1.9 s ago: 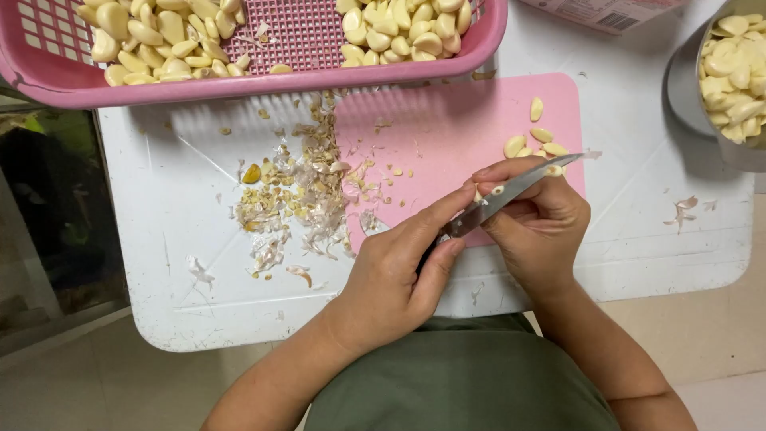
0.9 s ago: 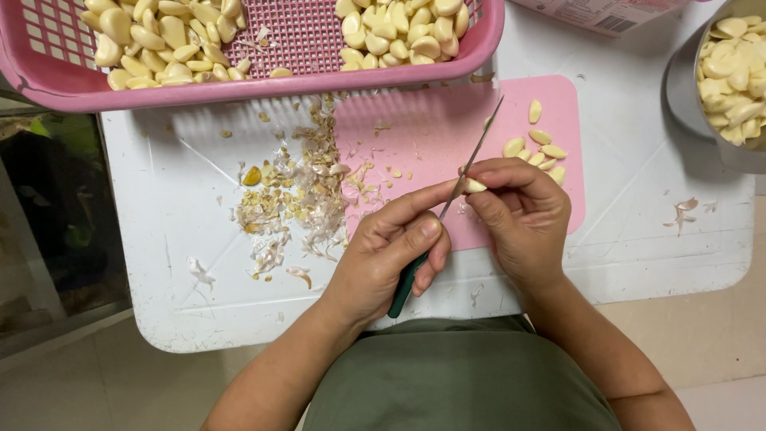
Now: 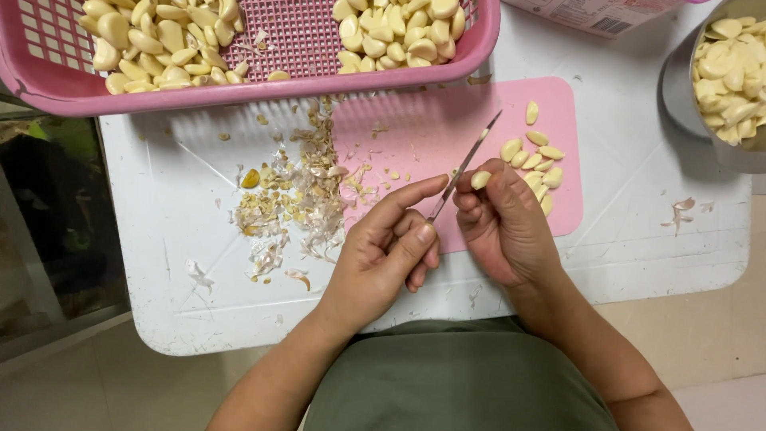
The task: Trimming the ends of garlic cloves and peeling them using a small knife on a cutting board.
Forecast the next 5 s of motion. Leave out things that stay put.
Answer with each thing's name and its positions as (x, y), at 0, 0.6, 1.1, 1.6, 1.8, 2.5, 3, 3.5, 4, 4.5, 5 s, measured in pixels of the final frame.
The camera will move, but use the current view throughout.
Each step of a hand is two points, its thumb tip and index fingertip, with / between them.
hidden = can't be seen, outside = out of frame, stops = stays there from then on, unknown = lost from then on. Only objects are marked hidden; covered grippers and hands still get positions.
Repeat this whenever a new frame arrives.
small knife with dark green handle: (443, 199) (472, 206) (467, 203) (460, 197) (456, 199) (447, 203) (404, 197) (376, 204) (402, 210) (414, 217) (417, 216)
peeled garlic clove: (480, 180) (471, 187) (469, 186) (460, 187) (460, 189) (467, 209) hidden hidden hidden hidden hidden
peeled garlic clove: hidden hidden hidden hidden hidden hidden (517, 149) (517, 149) (512, 153) (448, 180) (448, 179)
left hand: (430, 229)/(442, 180) (446, 238)/(458, 185) (442, 233)/(453, 188) (442, 228)/(451, 187) (437, 231)/(452, 195) (427, 237)/(443, 199) (388, 227)/(397, 209) (362, 227)/(371, 203) (400, 248)/(402, 206) (401, 257)/(412, 222) (401, 261)/(415, 222)
right hand: (492, 178)/(480, 182) (484, 180)/(477, 194) (468, 190)/(477, 195) (464, 190)/(467, 191) (464, 195)/(467, 193) (472, 215)/(468, 185) outside (547, 43)/(520, 35) (522, 157)/(512, 150) (450, 187)/(449, 176) (449, 186)/(448, 175)

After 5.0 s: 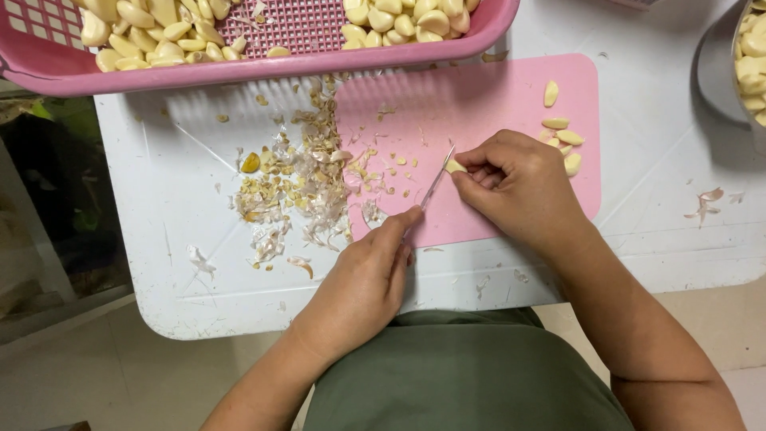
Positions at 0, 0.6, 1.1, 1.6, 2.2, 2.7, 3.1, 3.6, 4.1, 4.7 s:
small knife with dark green handle: (421, 206) (398, 226) (417, 237) (415, 229) (417, 221) (421, 227) (415, 219) (400, 218) (403, 225) (405, 231)
peeled garlic clove: (456, 166) (504, 176) (610, 162) hidden hidden (544, 189) (529, 195) (516, 196) hidden hidden
peeled garlic clove: hidden hidden (521, 177) (522, 176) (496, 178) (488, 182) (485, 184) (462, 188) (447, 199) (446, 200)
left hand: (404, 253)/(419, 212) (372, 263)/(392, 228) (382, 273)/(411, 237) (383, 267)/(407, 227) (402, 258)/(407, 206) (410, 260)/(415, 210) (403, 253)/(412, 210) (391, 251)/(396, 209) (378, 278)/(397, 230) (376, 284)/(398, 235)
right hand: (457, 174)/(456, 162) (508, 180)/(497, 162) (565, 161)/(552, 153) (528, 185)/(521, 165) (491, 189)/(503, 170) (478, 191)/(488, 164) (484, 187)/(480, 170) (461, 193)/(461, 174) (447, 197)/(448, 190) (449, 196)/(454, 200)

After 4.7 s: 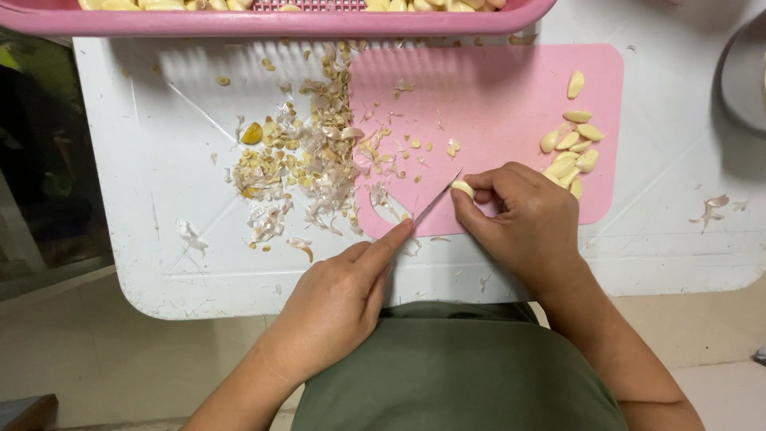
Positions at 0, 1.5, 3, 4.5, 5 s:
small knife with dark green handle: (418, 218) (378, 234) (416, 184) (485, 207) (491, 200)
peeled garlic clove: hidden hidden (497, 196) (482, 216) (484, 212)
peeled garlic clove: (462, 188) (513, 186) (487, 172) (485, 178) (482, 178)
left hand: (383, 272)/(410, 222) (348, 268)/(376, 225) (408, 208)/(413, 178) (445, 229)/(470, 190) (441, 223)/(472, 196)
right hand: (465, 184)/(470, 188) (523, 195)/(497, 166) (498, 168)/(478, 144) (499, 172)/(478, 171) (494, 174)/(474, 176)

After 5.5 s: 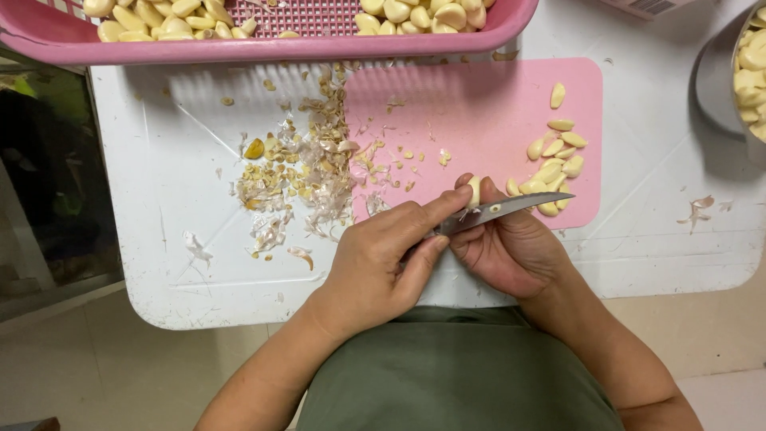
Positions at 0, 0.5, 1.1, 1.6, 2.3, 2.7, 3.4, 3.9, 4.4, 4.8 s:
small knife with dark green handle: (479, 214) (481, 209) (472, 214) (415, 184) (392, 200) (395, 199) (443, 205) (454, 194) (461, 187) (425, 216)
peeled garlic clove: hidden hidden hidden hidden (552, 150) (552, 150) (493, 171) (485, 168) (494, 169) (632, 117)
left hand: (442, 238)/(463, 195) (431, 227)/(464, 201) (438, 238)/(455, 190) (405, 206)/(418, 167) (378, 233)/(380, 197) (385, 229)/(387, 203) (425, 241)/(444, 202) (428, 243)/(449, 202) (416, 249)/(455, 192) (406, 243)/(423, 210)
right hand: (485, 183)/(467, 182) (481, 184)/(458, 189) (482, 184)/(458, 185) (469, 180)/(433, 170) (533, 9)/(530, 6) (562, 139)/(551, 139) (486, 179)/(488, 167) (482, 171)/(486, 165) (486, 170)/(491, 165) (632, 119)/(618, 110)

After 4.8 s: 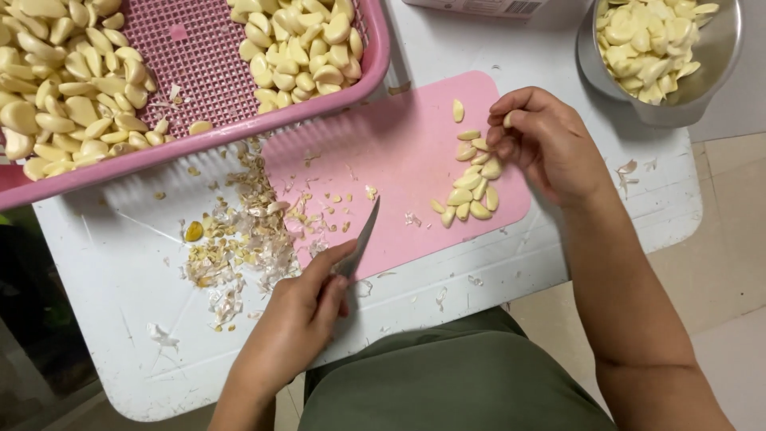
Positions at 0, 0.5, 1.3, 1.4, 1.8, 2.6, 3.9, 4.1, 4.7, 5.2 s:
small knife with dark green handle: (357, 251) (361, 261) (353, 246) (352, 240) (358, 223) (365, 214) (372, 211) (376, 208) (377, 201) (356, 206)
peeled garlic clove: (509, 120) (482, 159) (421, 191) (424, 192) (427, 189) (423, 194) hidden hidden hidden hidden
peeled garlic clove: (468, 134) (434, 154) (386, 191) (383, 189) (384, 186) (383, 191) hidden hidden hidden hidden
slender peeled garlic clove: (457, 110) (457, 110) (457, 110) (457, 110) (457, 110) (457, 110) (406, 169) (407, 170) (405, 168) (479, 158)
left hand: (341, 283)/(356, 246) (343, 293)/(361, 256) (345, 285)/(355, 245) (345, 282)/(353, 242) (350, 271)/(356, 229) (336, 286)/(360, 222) (363, 262)/(368, 217) (362, 255)/(376, 214) (357, 250)/(375, 214) (333, 264)/(352, 212)
right hand: (514, 120)/(498, 115) (435, 164)/(439, 151) (383, 198)/(382, 187) (384, 197)/(379, 181) (386, 194)/(387, 183) (383, 196)/(388, 186) (405, 176)/(408, 173) (409, 177)/(406, 169) (410, 175)/(406, 166) (489, 163)/(468, 146)

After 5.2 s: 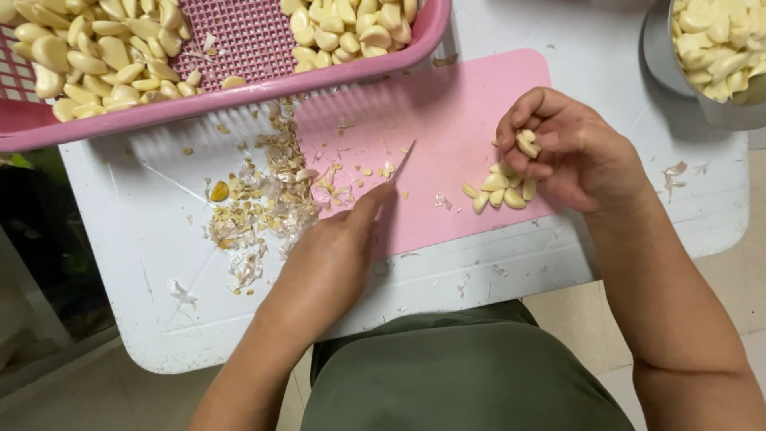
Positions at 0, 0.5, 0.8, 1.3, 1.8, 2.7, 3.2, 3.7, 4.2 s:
small knife with dark green handle: (391, 182) (387, 218) (429, 241) (411, 209) (408, 213) (410, 229) (413, 226) (377, 252) (373, 257)
small peeled garlic clove: (470, 190) (462, 193) (487, 188) (406, 132) stops
peeled garlic clove: (481, 201) (481, 201) (481, 201) (481, 201) (470, 200) (436, 209) (436, 209) (479, 196) (472, 182)
left hand: (362, 240)/(386, 189) (367, 264)/(386, 222) (401, 286)/(428, 243) (384, 260)/(404, 215) (386, 263)/(404, 221) (386, 282)/(406, 233) (378, 293)/(412, 231) (357, 278)/(381, 243) (357, 284)/(378, 236)
right hand: (543, 150)/(522, 129) (467, 200)/(469, 190) (488, 194)/(496, 196) (505, 194)/(521, 190) (468, 204)/(475, 200) (438, 213)/(445, 207) (438, 210)/(445, 210) (486, 198)/(474, 203) (480, 181)/(463, 163)

